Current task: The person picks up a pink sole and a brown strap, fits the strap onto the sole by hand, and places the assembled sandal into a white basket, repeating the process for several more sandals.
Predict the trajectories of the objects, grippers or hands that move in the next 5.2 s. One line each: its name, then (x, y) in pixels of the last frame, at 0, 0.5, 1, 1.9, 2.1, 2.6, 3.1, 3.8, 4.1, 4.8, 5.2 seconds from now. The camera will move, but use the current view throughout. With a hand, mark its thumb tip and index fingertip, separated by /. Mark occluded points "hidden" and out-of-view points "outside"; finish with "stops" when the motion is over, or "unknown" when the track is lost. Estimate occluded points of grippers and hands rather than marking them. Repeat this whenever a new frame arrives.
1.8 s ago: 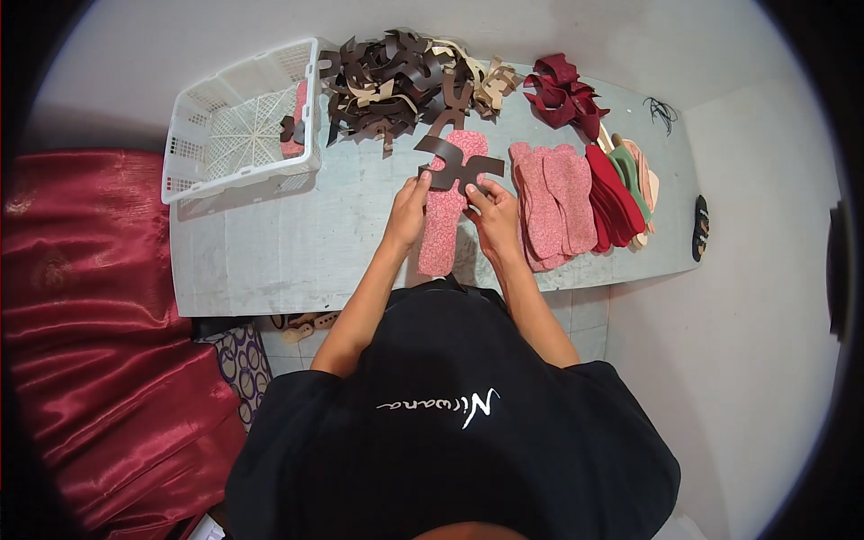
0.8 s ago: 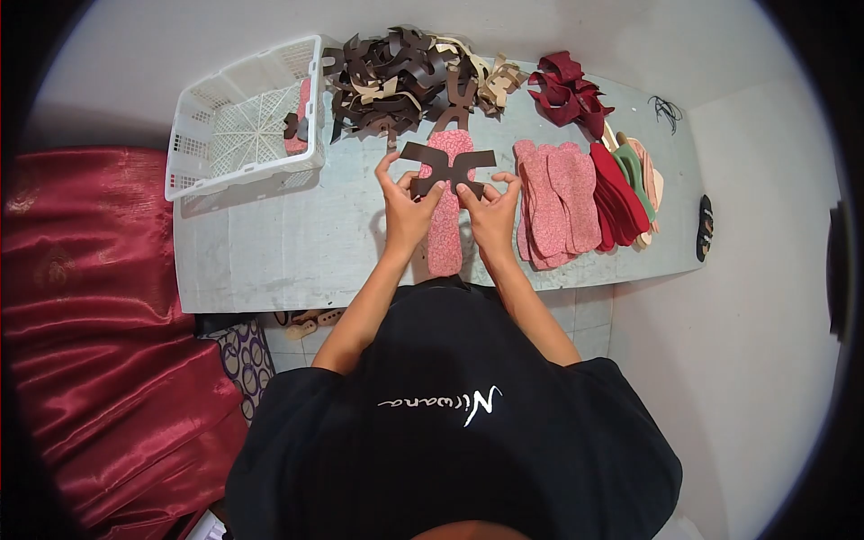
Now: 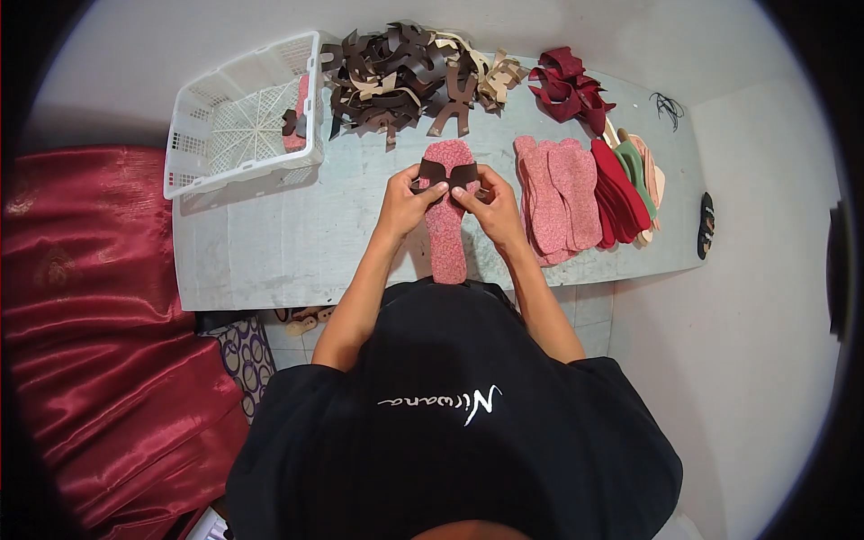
pink speckled sole: (445, 213) (444, 216) (458, 222) (427, 229) (381, 233) (270, 249) (227, 184) (251, 107) (269, 114) (283, 120) (282, 115)
dark brown H-shaped strap: (448, 180) (453, 183) (460, 187) (429, 195) (386, 201) (273, 223) (234, 158) (257, 86) (273, 94) (287, 99) (286, 95)
left hand: (446, 186)/(445, 175) (442, 178)/(446, 175) (457, 183)/(455, 179) (422, 195)/(422, 187) (376, 200)/(380, 191) (265, 222)/(272, 208) (226, 155)/(234, 146) (255, 84)/(258, 81) (272, 92)/(274, 92) (285, 97)/(286, 100) (270, 88)/(283, 95)
right hand: (455, 191)/(459, 175) (461, 185)/(457, 172) (470, 188)/(464, 178) (438, 196)/(434, 185) (394, 199)/(391, 189) (283, 225)/(277, 217) (238, 159)/(237, 152) (261, 85)/(262, 85) (280, 91)/(282, 85) (296, 95)/(301, 89) (292, 91)/(296, 86)

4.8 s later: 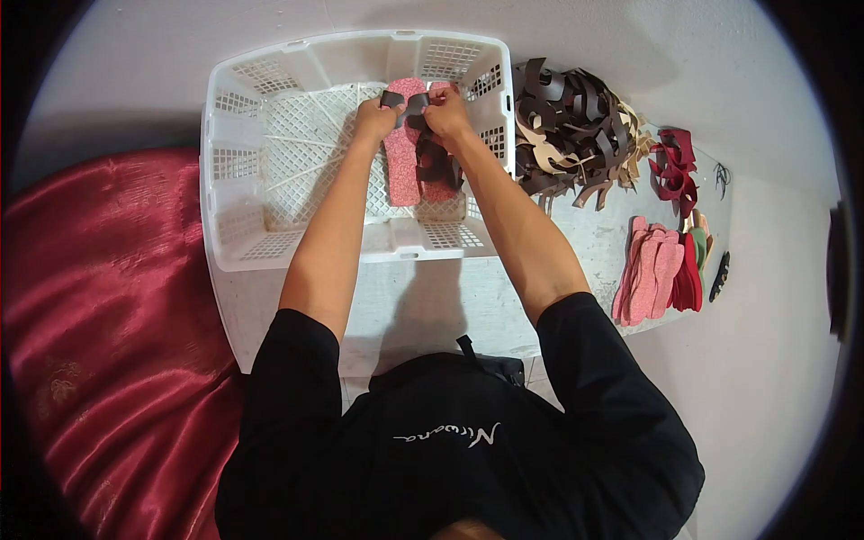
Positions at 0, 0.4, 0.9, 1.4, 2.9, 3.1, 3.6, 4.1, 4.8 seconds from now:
left hand: (403, 106)/(399, 109) (383, 88)/(392, 98) (379, 94)/(379, 101) (389, 96)/(381, 100) (467, 233)/(463, 217) (511, 322)/(512, 314) (525, 358)/(516, 353) (640, 299)/(641, 287) (646, 276)/(643, 261)
right hand: (423, 108)/(426, 99) (425, 106)/(427, 97) (423, 114)/(425, 99) (433, 115)/(433, 100) (494, 273)/(506, 246) (534, 332)/(545, 309) (578, 355)/(573, 351) (642, 328)/(651, 319) (634, 326)/(644, 305)

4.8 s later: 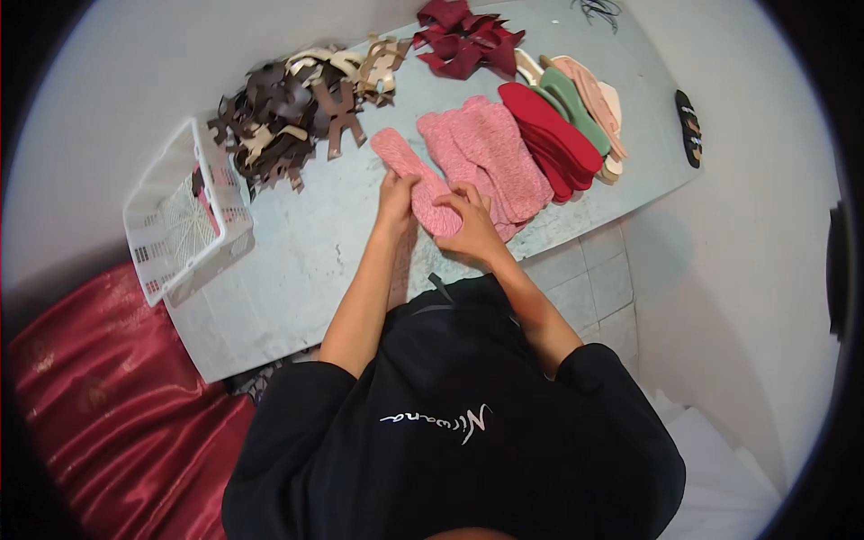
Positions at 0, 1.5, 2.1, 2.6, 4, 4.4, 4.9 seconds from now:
pink speckled sole: (417, 182) (345, 227) (337, 214) (338, 212) (352, 228) stops
dark brown H-shaped strap: (340, 116) (340, 116) (340, 116) (340, 116) (340, 116) (340, 116) (346, 138)
left hand: (418, 172)/(413, 158) (340, 272)/(342, 269) (340, 249)/(309, 201) unknown
right hand: (446, 240)/(440, 206) (342, 259)/(344, 240) (356, 236)/(351, 214) (347, 246)/(341, 223) (360, 179)/(350, 151) (354, 221)/(345, 193) (351, 203)/(338, 183)

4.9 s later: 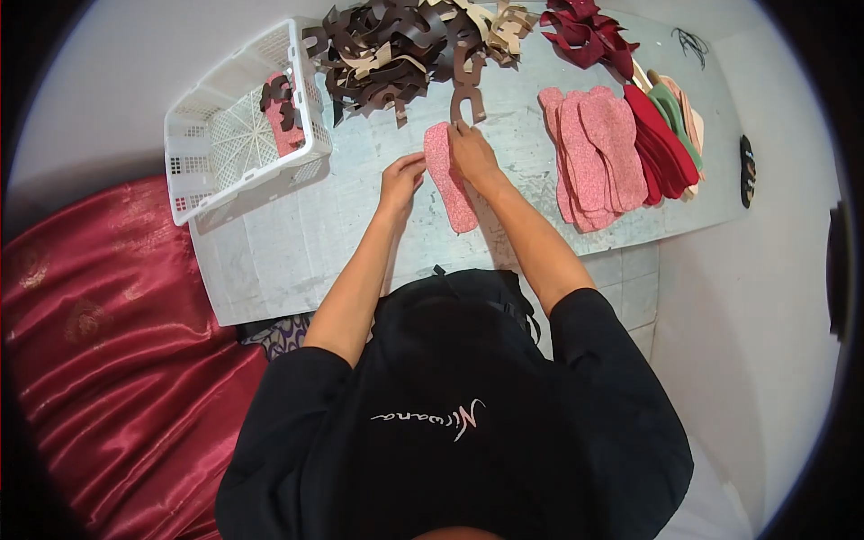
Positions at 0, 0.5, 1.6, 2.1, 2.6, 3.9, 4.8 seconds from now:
pink speckled sole: (450, 178) (450, 178) (450, 178) (450, 186) (445, 213) (431, 208) (425, 214)
dark brown H-shaped strap: (467, 85) (450, 157) (437, 152) (442, 163) (437, 192) (420, 182) (415, 186)
left hand: (422, 165)/(424, 156) (431, 185)/(441, 184) (432, 173)/(427, 165) (438, 159)/(421, 154) (432, 190)/(437, 190) (425, 182)/(437, 181) (429, 195)/(424, 178)
right hand: (460, 151)/(452, 127) (461, 186)/(463, 183) (461, 176)/(461, 154) (453, 181)/(461, 162) (456, 190)/(461, 183) (438, 187)/(460, 173) (446, 194)/(444, 180)

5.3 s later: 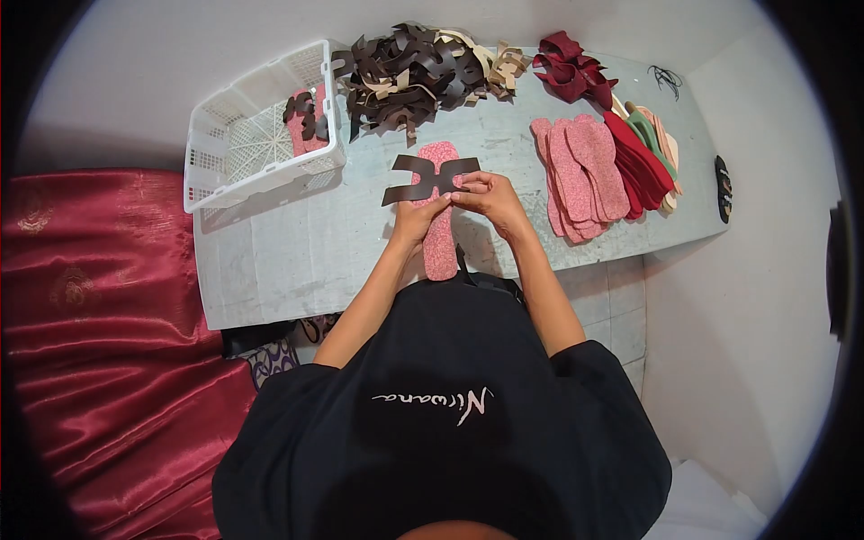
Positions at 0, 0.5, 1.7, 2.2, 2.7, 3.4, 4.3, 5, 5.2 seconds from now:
pink speckled sole: (437, 213) (449, 215) (451, 201) (449, 207) (448, 211) (435, 215) (412, 239) (307, 233) (287, 229)
dark brown H-shaped strap: (435, 180) (445, 180) (452, 168) (446, 172) (445, 175) (435, 184) (402, 211) (291, 203) (271, 201)
left hand: (448, 196)/(440, 179) (460, 197)/(451, 182) (435, 181)/(429, 177) (436, 183)/(429, 163) (435, 179)/(430, 169) (418, 184)/(432, 175) (399, 217)/(399, 204) (289, 202)/(296, 194) (267, 199)/(272, 188)
right hand: (456, 195)/(458, 183) (462, 190)/(467, 175) (466, 182)/(488, 156) (459, 184)/(467, 155) (455, 180)/(455, 170) (453, 177)/(440, 171) (414, 208)/(413, 196) (310, 195)/(298, 188) (292, 194)/(284, 185)

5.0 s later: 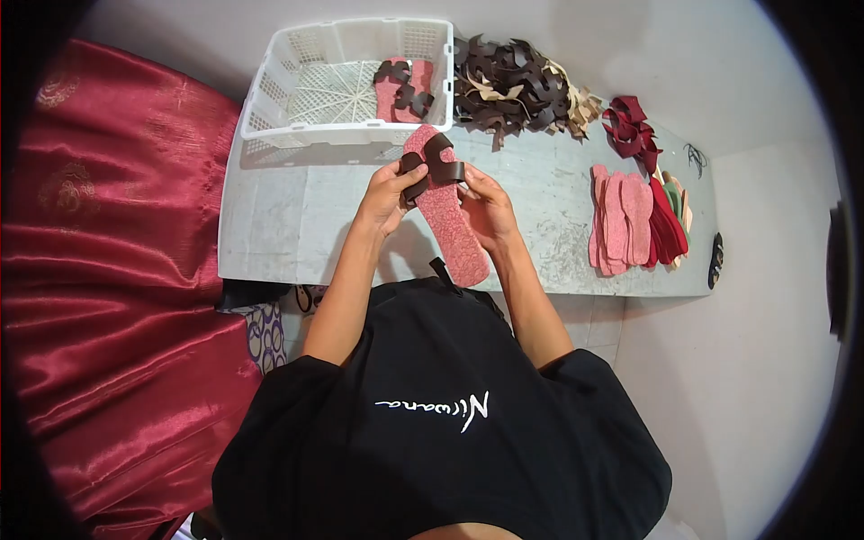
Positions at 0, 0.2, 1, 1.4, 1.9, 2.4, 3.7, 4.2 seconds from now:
pink speckled sole: (443, 207) (417, 195) (374, 170) (368, 130) (367, 115) (375, 122) (348, 77) (359, 89)
dark brown H-shaped strap: (431, 171) (404, 160) (358, 147) (346, 128) (339, 116) (348, 125) (346, 98) (356, 109)
left hand: (425, 169)/(427, 163) (402, 156)/(402, 147) (355, 144)/(355, 133) (340, 127)/(337, 120) (338, 117)/(331, 105) (347, 128)/(335, 114) (343, 99)/(342, 102) (350, 110)/(343, 109)
right hand: (469, 173)/(447, 160) (442, 163)/(424, 150) (389, 147)/(386, 143) (352, 173)/(358, 155) (349, 135)/(359, 129) (355, 141)/(365, 143) (357, 90)/(371, 91) (364, 102)/(376, 107)

